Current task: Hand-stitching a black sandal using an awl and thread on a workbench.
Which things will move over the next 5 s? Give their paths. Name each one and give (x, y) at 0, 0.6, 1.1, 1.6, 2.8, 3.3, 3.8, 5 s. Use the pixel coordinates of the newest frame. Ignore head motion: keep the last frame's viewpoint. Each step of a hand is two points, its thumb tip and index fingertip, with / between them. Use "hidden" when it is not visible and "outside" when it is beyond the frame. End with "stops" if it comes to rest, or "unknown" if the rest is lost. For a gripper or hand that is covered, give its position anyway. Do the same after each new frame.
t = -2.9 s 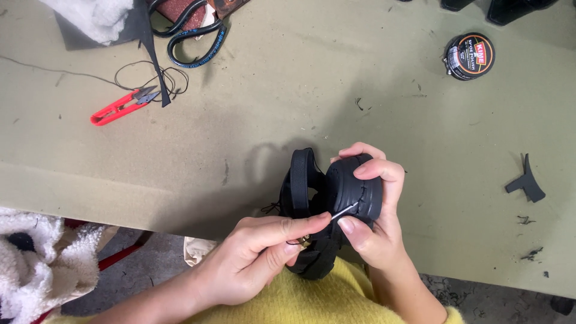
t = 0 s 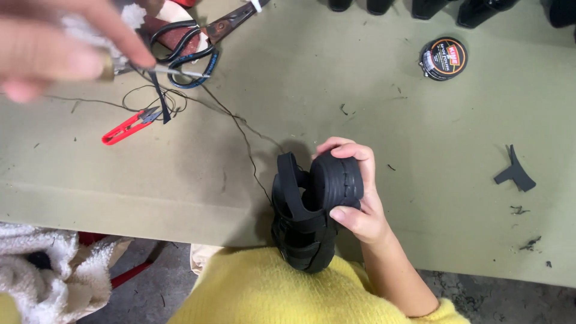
black sandal: (313, 205) (305, 204) (306, 205) (305, 207) (285, 216) (300, 220) (323, 190) (318, 175)
wooden-handled awl: (112, 65) (271, 196) (268, 195) (265, 194) hidden hidden hidden (265, 163)
black stitching thread: (239, 124) hidden hidden hidden hidden hidden (236, 142) (236, 142)
left hand: (90, 61)/(141, 71) (259, 208)/(291, 191) (258, 205)/(294, 191) (258, 199)/(291, 190) unknown
right hand: (335, 209)/(335, 157) (323, 212)/(328, 161) (323, 215)/(326, 164) (322, 218)/(326, 166) (288, 232)/(289, 175) (321, 236)/(321, 162) (354, 210)/(356, 144) (367, 121)/(355, 90)

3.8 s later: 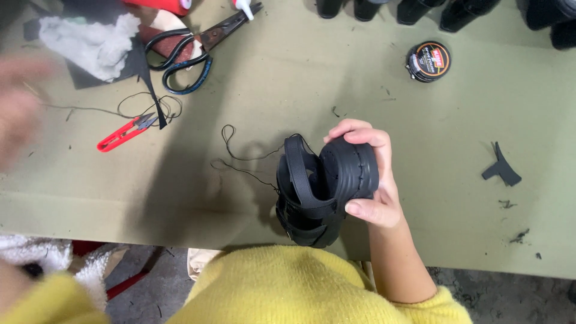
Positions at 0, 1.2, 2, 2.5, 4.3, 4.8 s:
black sandal: (320, 187) (314, 175) (315, 169) (323, 166) (318, 171) (318, 171)
wooden-handled awl: hidden (261, 165) (309, 97) (326, 131) hidden (253, 136)
black stitching thread: (236, 158) (236, 158) (236, 158) (236, 158) (236, 158) (256, 218)
left hand: (29, 100)/(54, 68) (271, 174)/(272, 168) (322, 111)/(317, 95) (319, 140)/(320, 127) unknown
right hand: (350, 206)/(349, 142) (359, 121)/(347, 92) (314, 192)/(319, 162) (316, 184)/(317, 169) (234, 265)/(216, 219) (375, 134)/(368, 127)

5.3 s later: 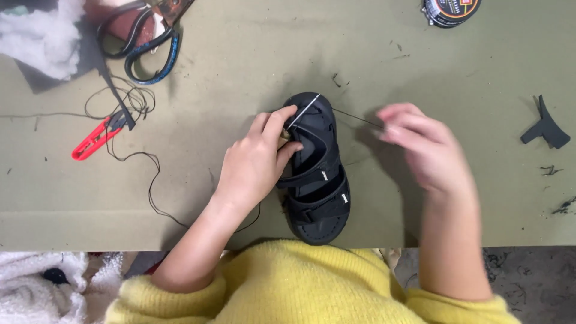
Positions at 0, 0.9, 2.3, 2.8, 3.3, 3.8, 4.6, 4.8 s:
black sandal: (313, 169) (311, 177) (311, 172) (316, 170) (315, 163) (316, 153) stops
wooden-handled awl: (285, 132) (267, 133) (207, 173) (154, 146) (93, 113) (211, 148) (297, 137) (298, 137)
black stitching thread: (356, 117) (385, 164) (385, 164) (247, 101) stops
left hand: (297, 148)/(291, 111) (282, 141)/(282, 122) (229, 186)/(238, 160) (12, 138)/(36, 149) (113, 138)/(106, 99) (213, 172)/(216, 132) (287, 150)/(297, 118) (288, 151)/(300, 118)
right hand: (386, 130)/(384, 144) (384, 289)/(378, 278) (347, 184)/(348, 136) (318, 185)/(318, 149) (316, 183)/(320, 150) (319, 173)/(320, 148) (318, 180)/(321, 154) (317, 179)/(320, 153)

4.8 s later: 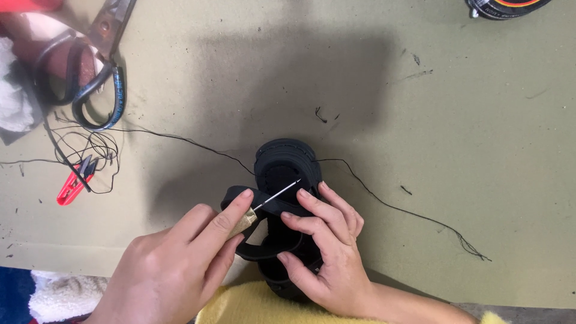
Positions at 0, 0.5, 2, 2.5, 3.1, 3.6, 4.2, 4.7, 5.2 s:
wooden-handled awl: (247, 217) (247, 214) (269, 206) (267, 206) (267, 203) (264, 205) (243, 207) (244, 198) (251, 202)
left hand: (236, 234)/(247, 194) (234, 242)/(243, 191) (240, 202)/(244, 187) (255, 203)/(242, 187) (235, 207)/(243, 184) (259, 215)/(242, 183) (231, 229)/(242, 189) (230, 216)/(245, 185) (245, 221)/(241, 184)
right hand: (282, 251)/(285, 222) (282, 251)/(284, 221) (279, 251)/(283, 223) (277, 252)/(282, 223) (277, 247)/(281, 224) (274, 247)/(279, 223) (273, 243)/(277, 223) (274, 241)/(277, 223) (279, 243)/(281, 222)

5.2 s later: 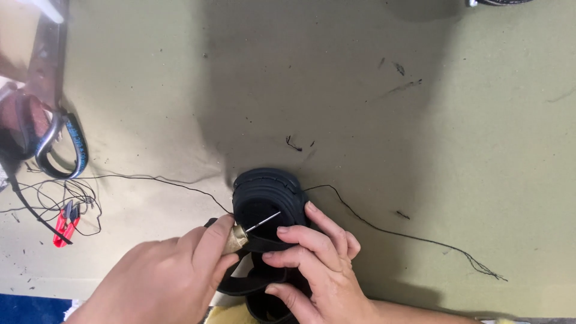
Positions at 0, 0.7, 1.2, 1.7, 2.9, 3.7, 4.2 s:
black sandal: (268, 241) (271, 239) (275, 239) (273, 242) outside outside (231, 308)
wooden-handled awl: (237, 238) (251, 238) (263, 232) (268, 227) (186, 295) (182, 287) (188, 267)
black stitching thread: (184, 186) (184, 186) (184, 186) (184, 186) (184, 186) (303, 259) (327, 212)
left hand: (231, 261)/(224, 219) (248, 251)/(226, 216) (225, 249)/(225, 222) (237, 237)/(227, 228) (185, 308)/(188, 281) (180, 297)/(178, 280) (187, 275)/(183, 263)
right hand: (268, 285)/(270, 259) (269, 285)/(272, 259) (270, 288)/(277, 262) (270, 289)/(274, 264) outside/(271, 274) outside outside

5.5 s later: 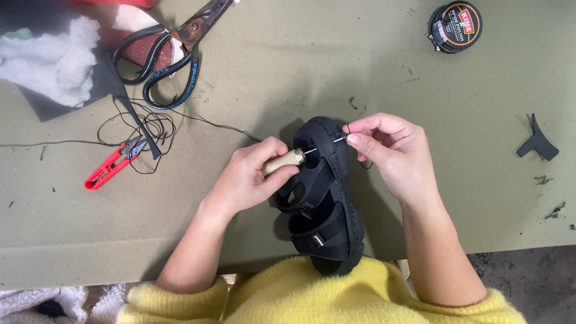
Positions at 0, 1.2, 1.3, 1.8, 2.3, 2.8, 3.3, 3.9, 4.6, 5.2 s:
black sandal: (324, 194) (324, 198) (324, 198) (332, 193) (363, 143) (362, 144) (361, 146) (356, 150) stops
wooden-handled awl: (293, 157) (297, 158) (296, 157) (300, 156) (326, 115) (322, 117) (320, 119) (316, 125) stops
black stitching thread: (348, 131) (351, 137) (350, 137) (349, 126) (359, 74) (356, 68) (359, 60) (364, 57) stops
left hand: (293, 169)/(284, 162) (297, 167)/(289, 160) (296, 167)/(288, 160) (298, 164)/(291, 161) (319, 121)/(322, 128) (318, 124)/(309, 139) (317, 127)/(306, 144) (309, 133)/(304, 152) stops
right hand: (348, 134)/(347, 128) (351, 146)/(352, 143) (351, 146)/(352, 142) (353, 140)/(349, 137) (371, 86)/(365, 85) (344, 109)/(360, 93) (339, 106)/(358, 93) (338, 107)/(357, 95) (361, 88)/(356, 93) (377, 85)/(370, 91)

